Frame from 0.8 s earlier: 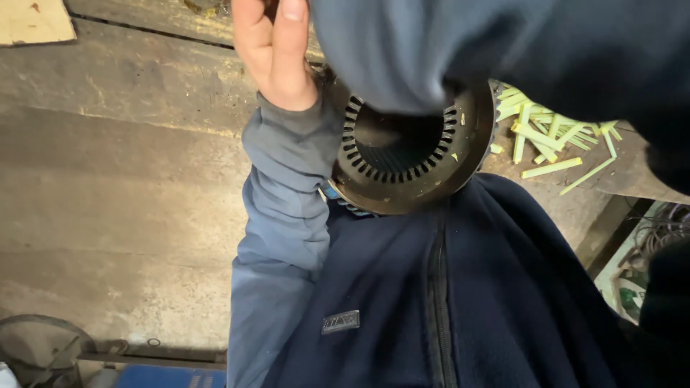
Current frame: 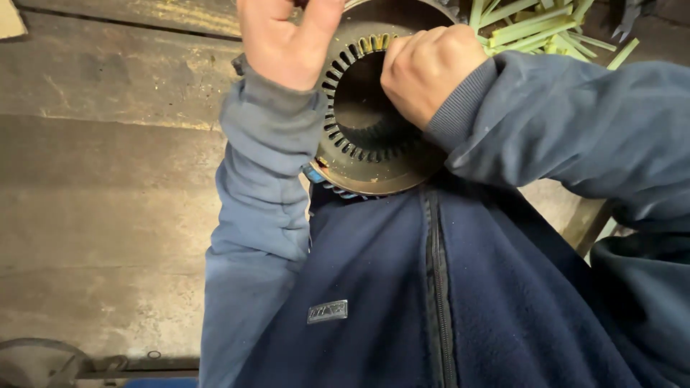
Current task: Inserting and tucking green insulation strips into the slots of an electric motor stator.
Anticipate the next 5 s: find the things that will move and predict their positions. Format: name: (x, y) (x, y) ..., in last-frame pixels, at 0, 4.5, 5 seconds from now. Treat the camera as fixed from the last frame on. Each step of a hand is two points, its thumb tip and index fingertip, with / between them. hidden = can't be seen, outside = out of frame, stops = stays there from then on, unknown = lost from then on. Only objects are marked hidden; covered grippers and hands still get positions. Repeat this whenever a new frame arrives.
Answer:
electric motor stator: (375, 95) hidden (359, 118)
black-handled knife: hidden (541, 101) (511, 168)
right hand: (414, 65)/(431, 64) (568, 116)/(571, 102) (527, 183)/(533, 170)

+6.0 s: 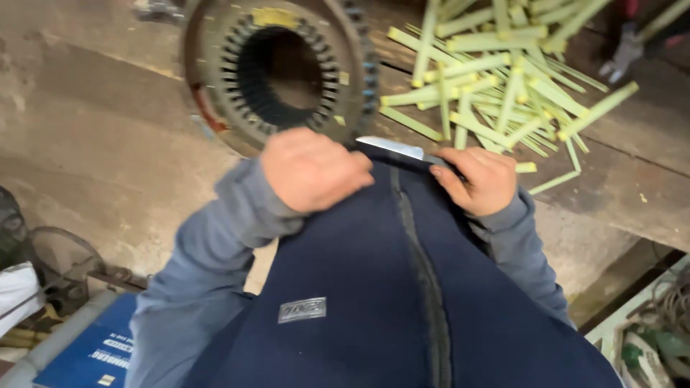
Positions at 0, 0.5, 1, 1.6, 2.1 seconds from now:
electric motor stator: (278, 75) (246, 83) (246, 79) (251, 75) (286, 67)
black-handled knife: (418, 155) (354, 80) (345, 79) hidden hidden
left hand: (364, 178)/(359, 164) (354, 177)/(349, 92) (346, 173)/(342, 98) (372, 153)/(375, 134) (380, 157)/(390, 137)
right hand: (432, 169)/(437, 154) (376, 121)/(372, 90) (360, 109)/(355, 79) (271, 75)/(290, 73) (322, 16)/(333, 17)

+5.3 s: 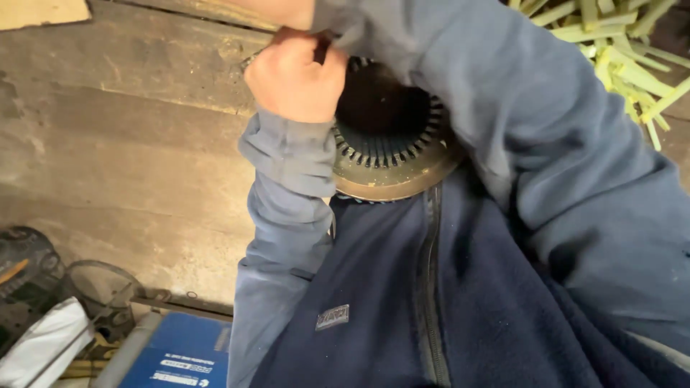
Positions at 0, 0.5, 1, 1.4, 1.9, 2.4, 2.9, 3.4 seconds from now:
electric motor stator: (386, 108) (372, 107) (353, 104) (346, 102) (349, 103) (353, 108) (357, 115) (377, 118)
black-handled knife: hidden hidden hidden (365, 100) (354, 83) (358, 91) (362, 98) (365, 224)
left hand: (336, 47)/(322, 51) (348, 28)/(330, 19) (350, 55)/(338, 36) (337, 40)/(334, 31) (339, 36)/(335, 34) unknown

